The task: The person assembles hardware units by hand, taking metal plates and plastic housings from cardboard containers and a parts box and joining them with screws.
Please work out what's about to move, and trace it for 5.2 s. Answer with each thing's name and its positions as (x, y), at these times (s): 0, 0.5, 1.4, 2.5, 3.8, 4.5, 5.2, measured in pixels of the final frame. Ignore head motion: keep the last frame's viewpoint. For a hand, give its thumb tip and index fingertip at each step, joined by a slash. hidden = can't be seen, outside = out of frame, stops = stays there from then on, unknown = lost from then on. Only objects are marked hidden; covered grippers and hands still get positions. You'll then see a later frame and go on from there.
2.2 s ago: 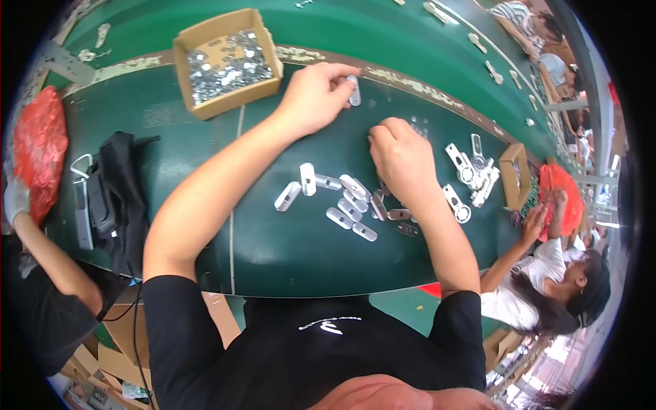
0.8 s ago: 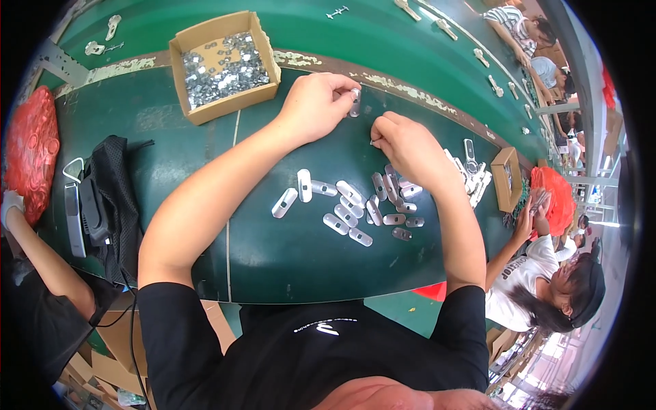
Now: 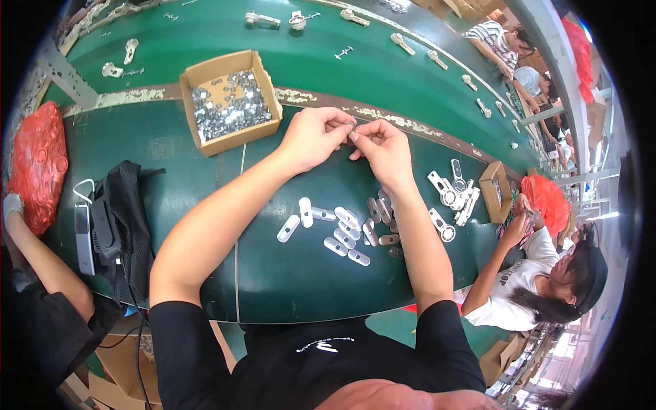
oval metal plate: (351, 129) (370, 141) (372, 150) (361, 143) hidden hidden hidden
white plastic housing: (297, 19) (297, 19) (297, 19) (442, 126) (371, 114) (366, 142) (405, 158)
left hand: (350, 129)/(352, 124) (370, 150)/(375, 140) (370, 153)/(378, 149) (360, 148)/(366, 141) (362, 104)/(376, 123) (366, 148)/(372, 135) (386, 159)/(383, 152)
right hand: (355, 134)/(357, 133) (370, 149)/(371, 149) (347, 71)/(352, 52) (433, 142)/(429, 127) (377, 103)/(373, 92) (361, 142)/(365, 117) (403, 160)/(412, 139)

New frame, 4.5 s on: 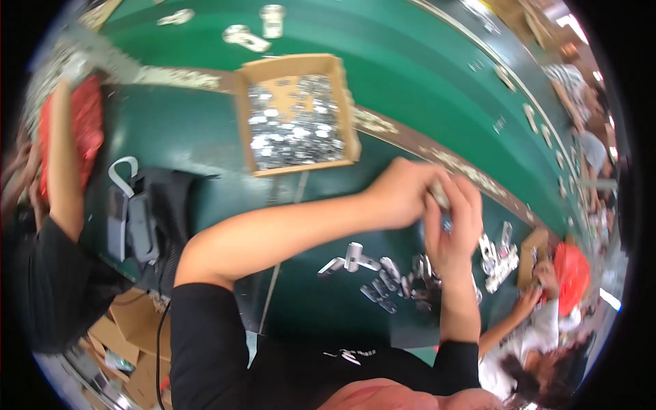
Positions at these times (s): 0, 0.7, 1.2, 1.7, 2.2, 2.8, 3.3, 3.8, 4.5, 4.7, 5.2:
white plastic housing: (439, 195) (472, 200) (518, 139) stops
oval metal plate: hidden hidden hidden hidden hidden (457, 253) (453, 257) (470, 222) (445, 172) (447, 178) (453, 183)
small square metal piece: hidden hidden hidden hidden hidden hidden hidden hidden (469, 212) (466, 200) (451, 190)
left hand: (437, 202)/(447, 189) (451, 216)/(451, 209) (437, 191)/(449, 162) (429, 187)/(440, 166) (427, 189)/(437, 171) (440, 202)/(444, 197) (457, 207)/(459, 202) (470, 224)/(471, 218) (440, 179)/(449, 165) (442, 188)/(448, 178) (449, 202)/(445, 192)
right hand: (434, 197)/(448, 175) (466, 222)/(483, 206) (465, 201)/(477, 185) (496, 245)/(503, 239) (492, 248)/(501, 240) (463, 266)/(469, 262) (456, 267)/(464, 264) (469, 233)/(473, 233) (474, 213)/(475, 214) (472, 206)/(477, 203) (456, 193)/(466, 184)

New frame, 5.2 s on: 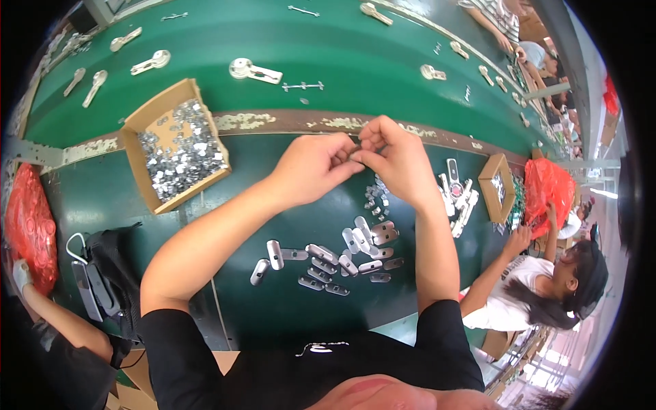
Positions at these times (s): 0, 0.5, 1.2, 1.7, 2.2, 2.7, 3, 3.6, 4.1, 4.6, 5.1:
oval metal plate: (355, 147) (366, 162) (352, 129) hidden hidden hidden (333, 114) (313, 122) (308, 124) (334, 118) (331, 134)
white plastic housing: (254, 72) (254, 72) (420, 134) (378, 154) (421, 150) (422, 161) (444, 141) (389, 137) (369, 143) (392, 105) (375, 134)
left hand: (358, 167)/(350, 159) (367, 170)/(369, 160) (351, 138)/(358, 132) (327, 135)/(335, 132) (322, 116)/(325, 119) (323, 127)/(329, 123) (335, 121)/(343, 114) (317, 130)/(324, 121) (314, 132)/(318, 120) (334, 120)/(339, 113) (329, 135)/(336, 126)
right hand: (361, 155)/(369, 142) (326, 81)/(323, 57) (417, 105)/(419, 86) (360, 128)/(357, 113) (403, 109)/(396, 86) (405, 129)/(397, 102) (437, 112)/(426, 90) (378, 119)/(374, 95) (361, 131)/(364, 99) (395, 102)/(397, 76) (372, 124)/(373, 96)

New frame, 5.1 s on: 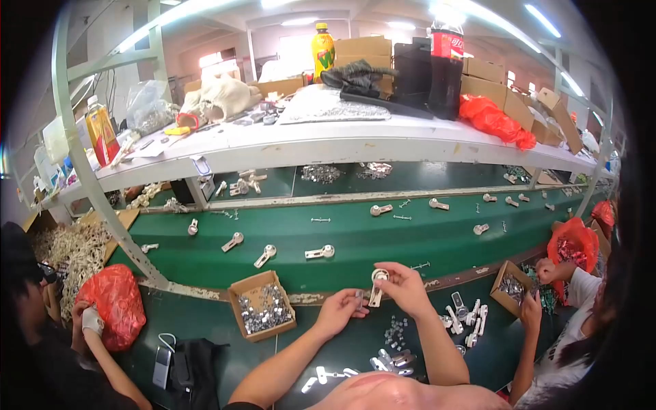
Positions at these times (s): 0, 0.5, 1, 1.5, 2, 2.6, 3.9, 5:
white plastic housing: (377, 288) (372, 280) (357, 278) (347, 279) (346, 281) (356, 274) (393, 260) (393, 260)
white plastic housing: (320, 252) (320, 252) (320, 252) (320, 252) (320, 252) (320, 252) (393, 301) (341, 320)
left hand: (357, 298)/(362, 292) (360, 293)/(365, 287) (356, 292)/(364, 286) (351, 286)/(366, 288) (362, 298)/(364, 294) (364, 297)/(360, 284) (368, 332)/(371, 319) (357, 362)/(358, 360)
right hand: (377, 283)/(374, 266) (380, 274)/(378, 260) (373, 278)/(372, 261) (361, 274)/(357, 264) (357, 280)/(354, 269) (375, 271)/(377, 258) (405, 308)/(407, 305) (365, 324)/(363, 319)

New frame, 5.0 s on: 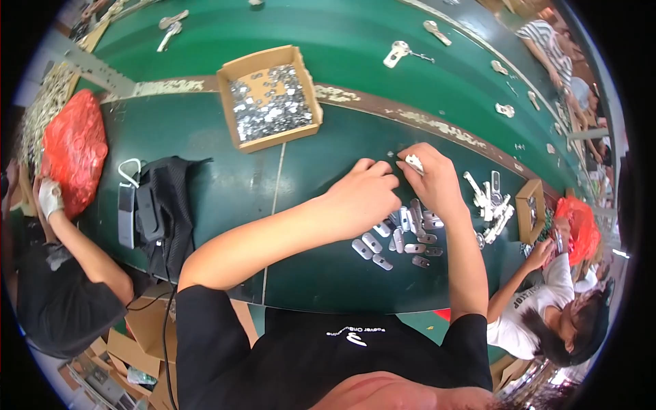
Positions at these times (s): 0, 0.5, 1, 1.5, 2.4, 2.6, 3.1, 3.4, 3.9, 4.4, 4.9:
white plastic housing: (415, 165) (420, 149) (426, 145) (427, 144) (432, 144) (433, 145) (467, 140) (462, 138) (412, 142) (406, 141) (413, 138)
oval metal plate: hidden (389, 124) (387, 121) (394, 119) (411, 139) (410, 135) (402, 118) (399, 131) (400, 144) (402, 148) hidden
left hand: (382, 213)/(383, 210) (378, 129)/(391, 124) (385, 119)/(397, 116) (401, 123)/(401, 118) (409, 153)/(407, 149) (412, 145)/(410, 149) (404, 124)/(410, 127) (405, 126)/(410, 126) (405, 115)/(410, 147) (411, 129)/(411, 152) (401, 156)/(405, 146)
right hand: (405, 164)/(406, 156) (398, 152)/(401, 149) (401, 151)/(404, 152) (403, 148)/(402, 148) (413, 144)/(415, 141) (417, 142)/(415, 138) (466, 151)/(457, 127) (464, 151)/(450, 128) (433, 148)/(423, 121) (427, 145)/(412, 119) (416, 151)/(406, 131)

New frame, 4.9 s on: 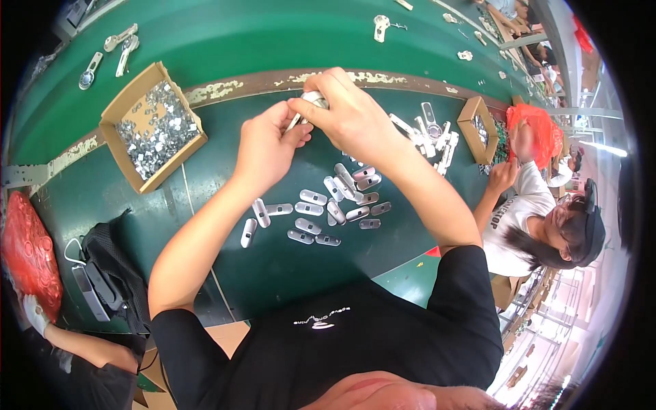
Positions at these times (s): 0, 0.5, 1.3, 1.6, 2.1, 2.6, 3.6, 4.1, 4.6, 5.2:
white plastic housing: (304, 109) (314, 108) (305, 100) (299, 98) (393, 4) (393, 4) hidden hidden hidden hidden
white plastic housing: (380, 28) (380, 28) (380, 28) (380, 28) (404, 34) (443, 83) (405, 125) (384, 147) (374, 163) (371, 180)
oval metal plate: hidden hidden hidden hidden hidden hidden (358, 172) (351, 141) (343, 147) (349, 160)
left hand: (307, 126)/(308, 114) (300, 124)/(300, 114) (282, 109)/(280, 95) (282, 105)/(263, 73) (292, 112)/(286, 88) (317, 131)/(319, 118) (310, 128)/(309, 121) (329, 151)/(332, 131) (338, 158)/(332, 116) (342, 168)/(342, 128)
right hand: (319, 117)/(299, 102) (318, 122)/(305, 102) (319, 109)/(311, 91) (312, 103)/(313, 79) (405, 40)/(410, 30) (453, 96)/(445, 73) (374, 176)/(372, 169) (364, 149)/(358, 145) (355, 164)/(352, 144) (358, 176)/(358, 152)

